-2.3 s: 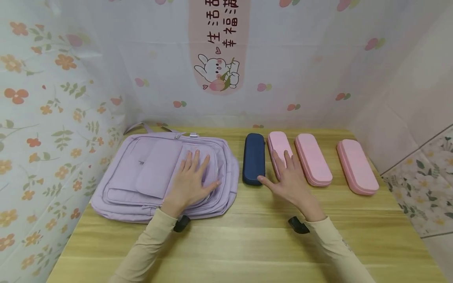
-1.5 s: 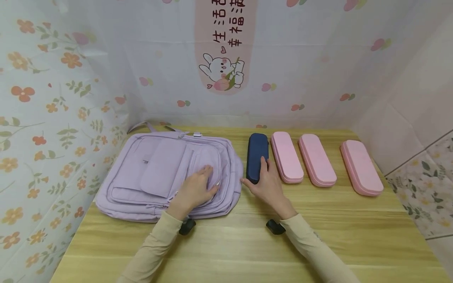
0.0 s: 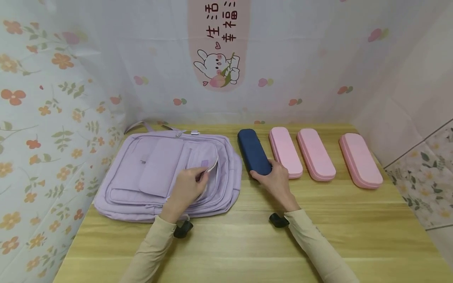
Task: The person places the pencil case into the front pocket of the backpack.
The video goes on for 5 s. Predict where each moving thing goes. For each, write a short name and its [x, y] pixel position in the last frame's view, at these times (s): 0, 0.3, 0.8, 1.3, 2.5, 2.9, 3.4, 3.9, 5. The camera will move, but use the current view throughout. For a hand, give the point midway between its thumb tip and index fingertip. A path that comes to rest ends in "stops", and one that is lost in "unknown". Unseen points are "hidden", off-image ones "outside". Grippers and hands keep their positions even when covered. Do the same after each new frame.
navy blue pencil case: [254, 153] [254, 152] [240, 154] [222, 168] [189, 179] [185, 179] [189, 179] stops
left hand: [210, 172] [203, 166] [187, 157] [173, 152] [169, 151] stops
right hand: [262, 166] [264, 164] [254, 166] [242, 177] [209, 178] [202, 178] [206, 175] [238, 158] [293, 164]

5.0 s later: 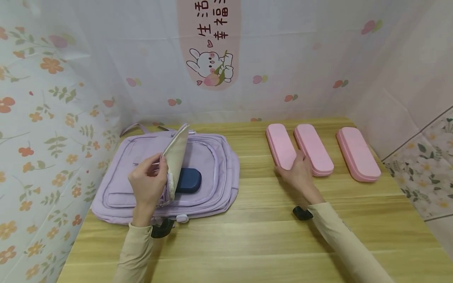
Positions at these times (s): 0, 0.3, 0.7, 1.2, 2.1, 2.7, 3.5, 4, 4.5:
pink pencil case: [282, 148] [282, 147] [284, 146] [269, 138] [221, 154] [205, 156] [194, 156] [191, 157] [191, 159]
right hand: [291, 160] [293, 164] [293, 160] [281, 154] [244, 165] [231, 157] [213, 156] [205, 158] [209, 156]

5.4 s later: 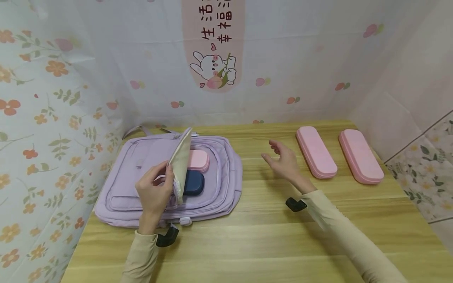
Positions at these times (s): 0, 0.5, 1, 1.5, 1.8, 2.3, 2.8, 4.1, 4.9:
pink pencil case: [316, 152] [316, 152] [315, 150] [315, 150] [317, 150] [306, 146] [278, 145] [222, 170] [203, 171]
left hand: [171, 164] [171, 168] [171, 169] [171, 169] [171, 169] [172, 169] [173, 168] [173, 160] [181, 157]
right hand: [268, 148] [306, 150] [321, 158] [326, 165] [326, 167] [318, 161] [293, 161] [246, 178] [226, 172]

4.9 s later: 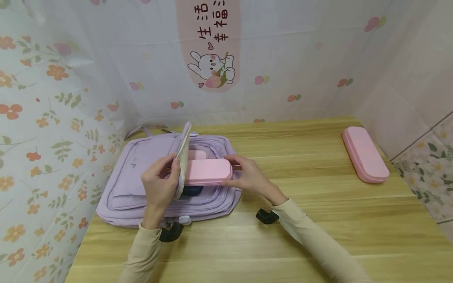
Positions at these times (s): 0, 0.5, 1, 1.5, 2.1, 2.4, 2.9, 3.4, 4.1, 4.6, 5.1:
pink pencil case: [365, 154] [365, 154] [365, 154] [365, 154] [365, 154] [365, 154] [365, 154] [364, 153] [364, 152] [359, 149] [338, 144]
left hand: [179, 157] [182, 158] [185, 160] [186, 162] stops
right hand: [225, 172] [216, 170] [204, 172] [211, 171] [264, 159] [291, 157] [341, 156] [372, 165] [378, 170] [375, 168] [355, 162]

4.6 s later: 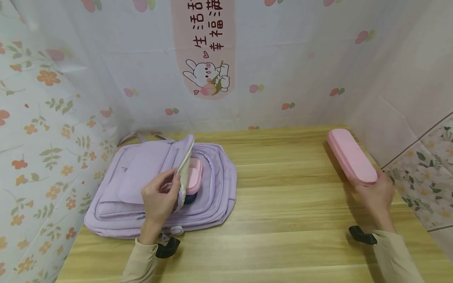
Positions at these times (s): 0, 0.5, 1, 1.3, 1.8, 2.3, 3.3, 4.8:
pink pencil case: [352, 157] [331, 153] [290, 153] [267, 156] [231, 160] [218, 160] [209, 153] [201, 156]
right hand: [367, 176] [347, 170] [311, 168] [289, 167] [257, 166] [246, 163] [236, 153] [215, 158]

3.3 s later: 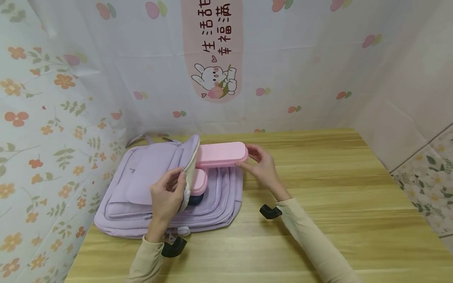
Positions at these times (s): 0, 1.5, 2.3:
pink pencil case: [217, 155] [208, 158] [206, 161]
right hand: [243, 155] [221, 160] [211, 162]

